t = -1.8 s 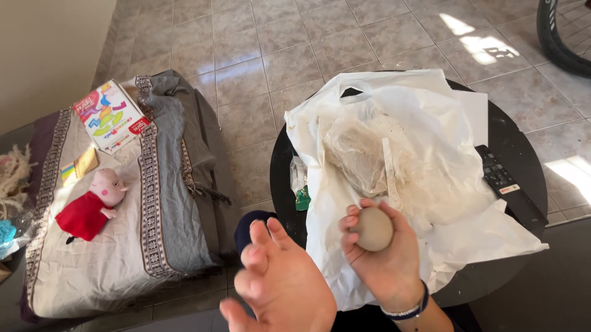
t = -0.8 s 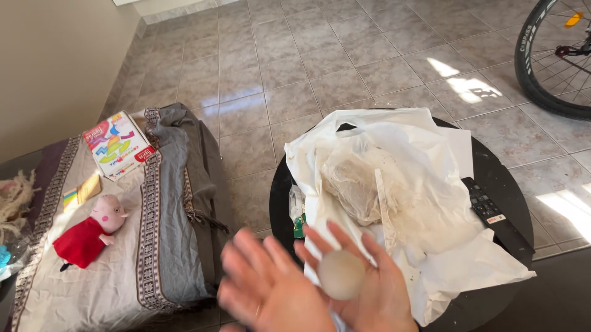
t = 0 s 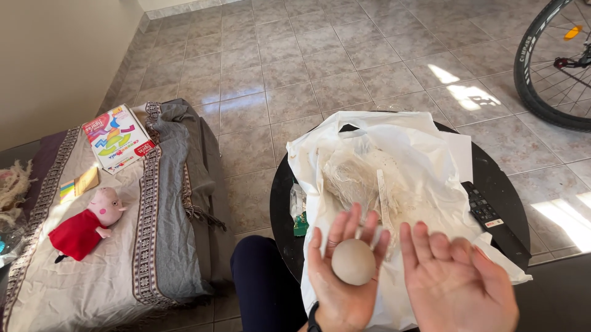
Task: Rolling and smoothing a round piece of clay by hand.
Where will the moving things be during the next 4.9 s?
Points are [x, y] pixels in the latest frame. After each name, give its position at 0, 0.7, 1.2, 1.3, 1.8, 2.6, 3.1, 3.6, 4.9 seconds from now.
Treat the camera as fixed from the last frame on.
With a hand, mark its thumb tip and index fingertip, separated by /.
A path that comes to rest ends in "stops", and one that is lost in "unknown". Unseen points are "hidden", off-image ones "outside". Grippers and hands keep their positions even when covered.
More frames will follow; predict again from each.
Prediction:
grey clay ball: [354, 262] [388, 249] [360, 266] [351, 263] [367, 267] [359, 261] [367, 264] [381, 269] [364, 241]
left hand: [313, 232]/[344, 209] [266, 257]/[284, 214] [314, 232]/[351, 210] [300, 234]/[334, 205] [256, 286]/[288, 215] [327, 230]/[358, 217] [248, 293]/[283, 258] [312, 231]/[337, 199] [323, 232]/[353, 208]
right hand: [479, 251]/[457, 258] [404, 231]/[388, 226] [478, 248]/[457, 223] [455, 240]/[432, 213] [374, 240]/[369, 242] [468, 269]/[437, 265] [376, 229]/[362, 231] [462, 237]/[433, 226] [466, 242]/[446, 227]

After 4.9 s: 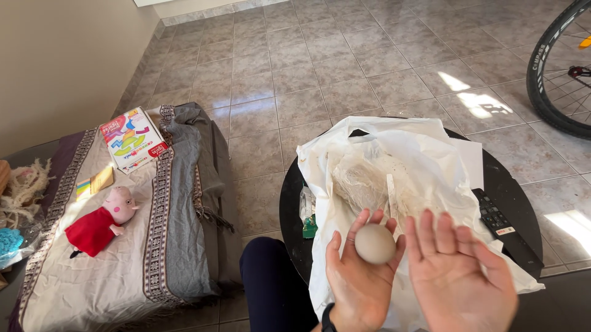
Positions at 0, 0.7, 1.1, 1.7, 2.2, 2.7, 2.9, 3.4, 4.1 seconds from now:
grey clay ball: [375, 243] [399, 246] [368, 250] [373, 276] [385, 266] [409, 265] [410, 267] [423, 261] [407, 271]
left hand: [333, 233]/[364, 210] [285, 263]/[323, 249] [318, 230]/[346, 200] [284, 257]/[306, 210] [280, 267]/[307, 229] [289, 257]/[319, 230] [294, 254]/[323, 233] [322, 240]/[347, 213] [356, 241]/[391, 226]
right hand: [479, 246]/[458, 231] [406, 228]/[393, 223] [466, 239]/[428, 206] [397, 230]/[361, 210] [395, 235]/[382, 228] [416, 230]/[417, 245] [418, 228]/[419, 247] [441, 226]/[423, 200] [448, 254]/[415, 240]

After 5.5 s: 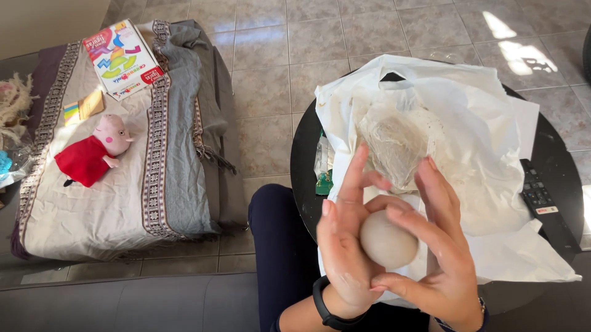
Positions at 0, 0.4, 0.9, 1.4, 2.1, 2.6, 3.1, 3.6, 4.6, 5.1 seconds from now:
grey clay ball: [389, 239] [395, 237] [378, 239] [403, 252] [480, 202] [482, 209] [460, 204] [455, 211] [462, 212] [456, 208]
left hand: [327, 200]/[372, 154] [339, 184]/[395, 156] [350, 248]/[367, 192] [407, 286]/[426, 218] [500, 247]/[502, 180] [488, 231]/[495, 188] [475, 231]/[457, 174] [459, 227]/[454, 183] [483, 233]/[470, 175] [469, 232]/[466, 171]
right hand: [374, 281]/[396, 210] [371, 277]/[383, 264] [403, 272]/[392, 199] [421, 246]/[409, 225] [510, 200]/[503, 182] [510, 198]/[511, 184] [446, 233]/[457, 175] [454, 225]/[449, 186] [477, 205]/[459, 182] [469, 208]/[457, 181]

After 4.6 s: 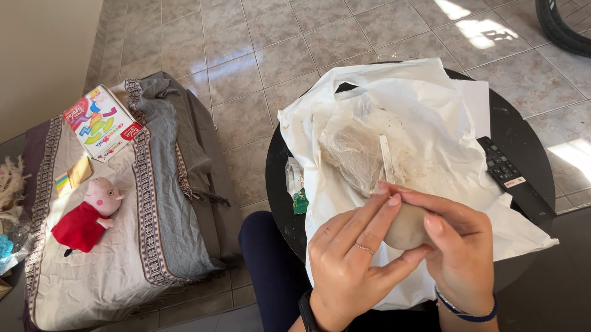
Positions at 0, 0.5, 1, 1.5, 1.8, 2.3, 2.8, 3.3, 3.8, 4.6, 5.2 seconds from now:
grey clay ball: [405, 225] [402, 221] [402, 224] [402, 230] [393, 224] [402, 222] [413, 197] [434, 200] [419, 214] [466, 267] [386, 293]
left hand: [425, 245]/[390, 194] [414, 244]/[391, 190] [413, 243]/[386, 199] [415, 248]/[389, 203] [411, 244]/[397, 206] [412, 248]/[400, 228] [423, 258]/[419, 229] [450, 294]/[442, 225] [434, 278]/[421, 201] [336, 271]/[381, 253] [334, 261]/[379, 241]
right hand: [423, 213]/[405, 191] [418, 217]/[405, 189] [417, 236]/[390, 183] [420, 229]/[390, 193] [423, 222]/[391, 189] [437, 221]/[403, 187] [449, 201]/[424, 168] [473, 212]/[457, 178] [472, 202]/[421, 170] [500, 233]/[467, 259] [384, 278]/[401, 244]

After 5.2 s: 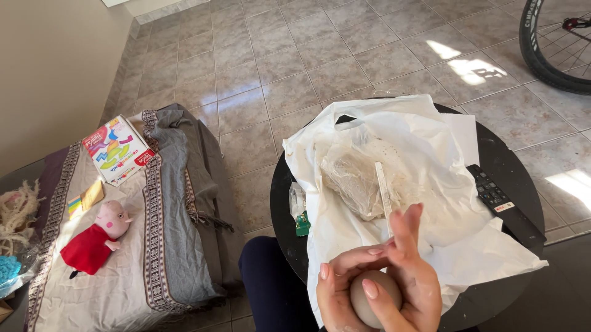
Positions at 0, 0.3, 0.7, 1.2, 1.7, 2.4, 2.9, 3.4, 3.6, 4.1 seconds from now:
grey clay ball: [376, 298] [380, 302] [371, 301] [364, 295] [363, 298] [411, 311] [324, 311] [439, 292] [448, 286] [335, 291]
left hand: [329, 268]/[371, 251] [329, 268]/[380, 270] [320, 260]/[363, 277] [317, 248]/[348, 265] [317, 247]/[347, 266] [330, 246]/[354, 208] [279, 277]/[320, 292] unknown
right hand: [374, 283]/[388, 250] [379, 284]/[386, 248] [370, 302]/[371, 273] [357, 296]/[358, 274] [375, 314]/[364, 296] [406, 296]/[390, 303] [470, 291]/[428, 269] [435, 237]/[435, 272] [479, 260]/[455, 278] [460, 254]/[428, 242]

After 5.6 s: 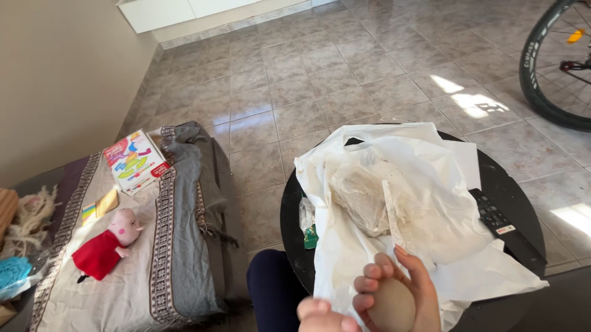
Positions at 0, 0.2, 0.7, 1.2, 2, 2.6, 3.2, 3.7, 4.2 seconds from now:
grey clay ball: [391, 305] [424, 299] [397, 285] [346, 300] [352, 298] [355, 299] [356, 297] stops
left hand: [346, 322]/[346, 322] [341, 304]/[348, 284] [366, 253]/[396, 256] [324, 265]/[337, 279] [335, 263]/[342, 277] [337, 263]/[345, 276] [339, 262]/[347, 275] stops
right hand: [399, 250]/[395, 274] [437, 249]/[438, 274] [524, 276]/[502, 287] [457, 242]/[439, 232] [440, 270]/[448, 266] [442, 279]/[465, 283] [455, 273]/[451, 261] [430, 268]/[433, 261] [416, 268]/[429, 266]

